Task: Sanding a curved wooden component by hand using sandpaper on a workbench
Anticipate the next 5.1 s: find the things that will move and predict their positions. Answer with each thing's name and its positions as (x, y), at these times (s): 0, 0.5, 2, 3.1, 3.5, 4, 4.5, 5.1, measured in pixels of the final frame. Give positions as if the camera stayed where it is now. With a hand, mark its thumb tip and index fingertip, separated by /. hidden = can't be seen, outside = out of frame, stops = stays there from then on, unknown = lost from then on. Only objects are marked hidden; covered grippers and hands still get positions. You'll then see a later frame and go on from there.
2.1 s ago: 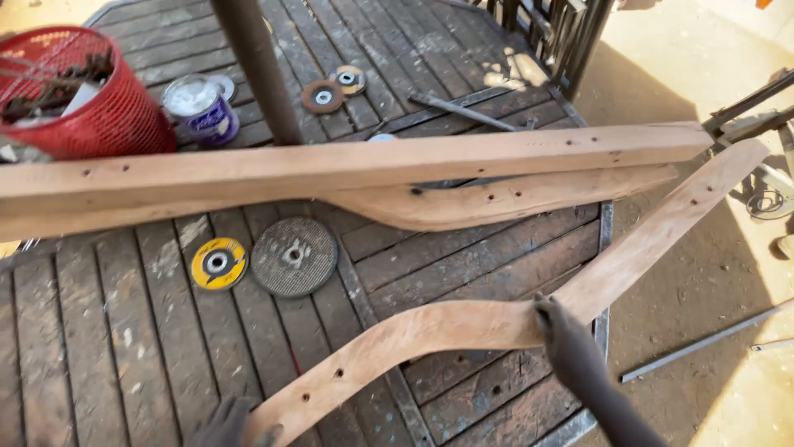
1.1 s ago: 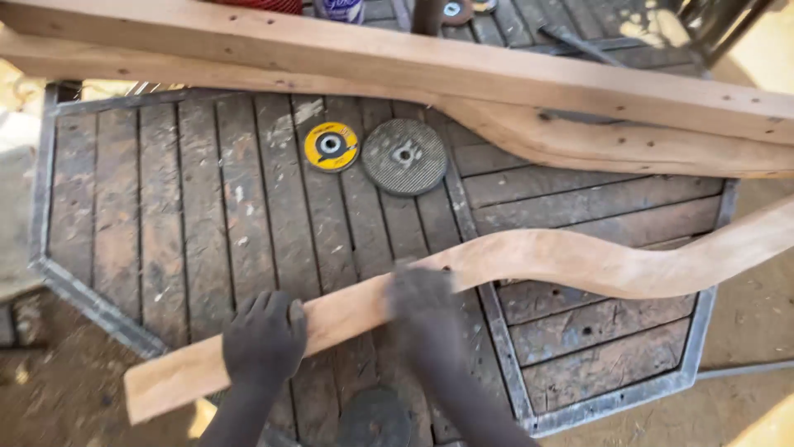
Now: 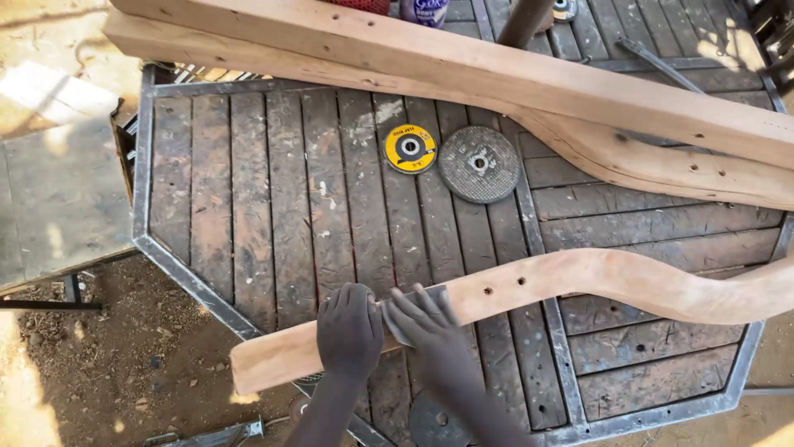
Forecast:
curved wooden piece: (645, 281) (629, 287) (614, 317) (619, 318) (624, 314) (620, 312) (586, 304) (583, 307)
piece of sandpaper: (419, 313) (376, 353) (422, 345) (513, 325) (450, 341) (354, 366) (296, 355) (452, 303)
left hand: (373, 303)/(371, 305) (245, 330)/(241, 330) (242, 337)/(251, 341) (243, 341)/(249, 346) (241, 337)/(253, 350) (239, 341)/(250, 355) (227, 346)/(263, 343) (363, 435)/outside
right hand: (408, 341)/(386, 306) (368, 377)/(339, 356) (413, 366)/(395, 342) (497, 337)/(489, 312) (449, 369)/(426, 338) (374, 396)/(321, 372) (290, 384)/(256, 362) (449, 337)/(428, 294)

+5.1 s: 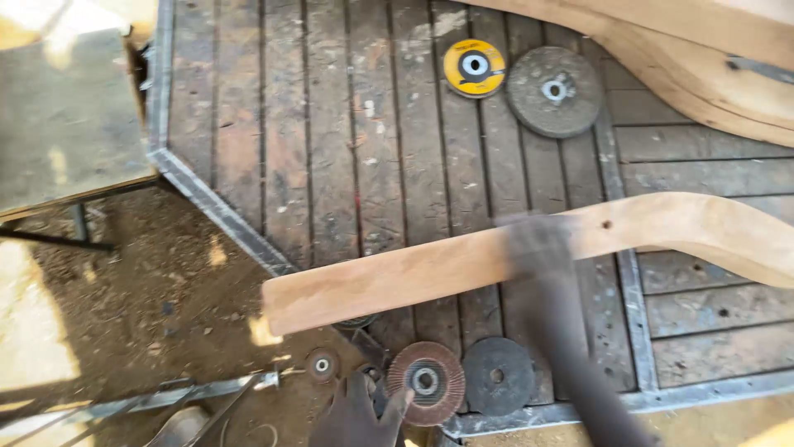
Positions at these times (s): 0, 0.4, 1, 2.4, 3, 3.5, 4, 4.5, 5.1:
curved wooden piece: (732, 236) (724, 230) (731, 241) (774, 234) (782, 235) (780, 227) (791, 227) (644, 235) (642, 237)
piece of sandpaper: (535, 236) (581, 237) (486, 252) outside (778, 254) (745, 252) outside outside outside
reddish-brown flap disc: (426, 382) (319, 391) (281, 186) (281, 186) hidden hidden hidden hidden hidden
left hand: (409, 385)/(373, 400) (309, 388)/(303, 365) (236, 231)/(261, 239) (505, 270)/(468, 238) (675, 259)/(688, 186) (664, 242)/(668, 189) (662, 245)/(666, 190) (528, 230)/(538, 166) (613, 179)/(588, 173)
right hand: (525, 278)/(506, 224) (563, 263)/(547, 231) (473, 280)/(464, 248) outside (759, 284)/(765, 226) (724, 288)/(733, 236) outside outside outside

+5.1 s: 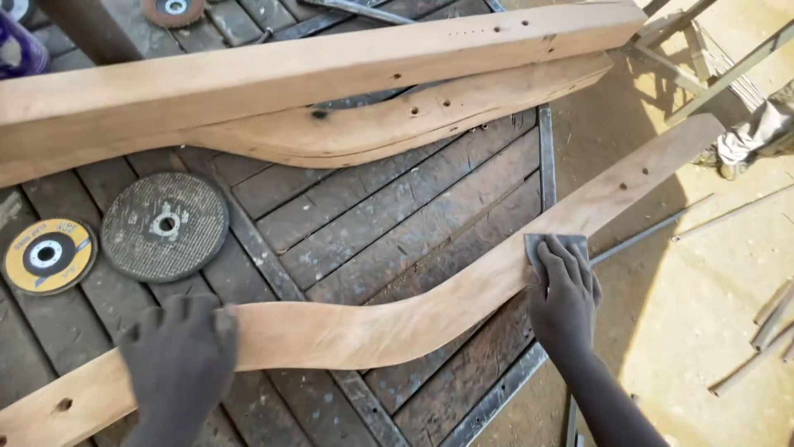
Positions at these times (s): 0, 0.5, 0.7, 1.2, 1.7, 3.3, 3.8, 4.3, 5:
curved wooden piece: (310, 335) (298, 331) (301, 334) (294, 334) (298, 337) (326, 330) (322, 318) (410, 305) (492, 266)
piece of sandpaper: (556, 255) (418, 326) (544, 261) (460, 312) (415, 329) (616, 216) (674, 162) (627, 179) (749, 108)
left hand: (225, 313)/(211, 310) (346, 280)/(339, 293) (341, 284)/(335, 294) (334, 288)/(325, 293) (338, 288)/(331, 301) (360, 273)/(347, 270) (345, 272)/(337, 290) (426, 247)/(406, 250) (542, 273)/(519, 226)
right hand: (530, 271)/(542, 245) (396, 370)/(378, 340) (535, 279)/(519, 258) (484, 339)/(436, 324) (403, 354)/(372, 358) (610, 236)/(589, 213) (621, 202)/(608, 184) (640, 176)/(630, 157) (741, 113)/(716, 108)

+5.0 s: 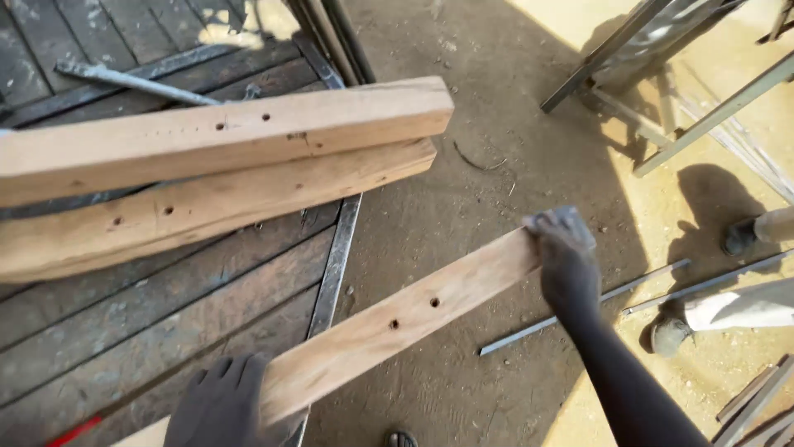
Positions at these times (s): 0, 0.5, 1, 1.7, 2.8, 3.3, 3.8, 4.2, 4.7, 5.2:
curved wooden piece: (186, 428) (172, 438) (220, 414) (218, 421) outside outside outside outside (9, 427) outside
piece of sandpaper: (560, 230) (523, 234) (450, 290) (472, 289) (586, 251) (439, 438) (439, 392) (402, 330) (523, 329) (266, 437)
left hand: (290, 423)/(267, 360) (298, 422)/(268, 362) (305, 414)/(266, 370) (290, 421)/(257, 376) (300, 424)/(264, 369) (299, 424)/(267, 363) outside/(213, 378) outside/(164, 367) outside/(162, 386) outside/(149, 391)
right hand: (548, 236)/(527, 222) (514, 243)/(486, 233) (466, 315)/(421, 305) (467, 317)/(443, 296) (568, 256)/(546, 246) outside/(454, 421) (487, 405)/(474, 372) (392, 340)/(391, 304) (519, 355)/(504, 325) outside

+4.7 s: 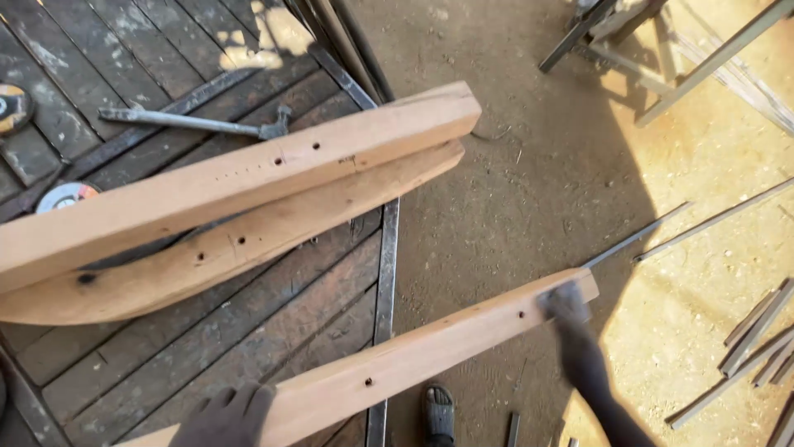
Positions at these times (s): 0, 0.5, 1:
curved wooden piece: (167, 440) outside outside
piece of sandpaper: (562, 302) (374, 420) (571, 259)
right hand: (561, 324)/(545, 299) outside (586, 260)/(582, 268)

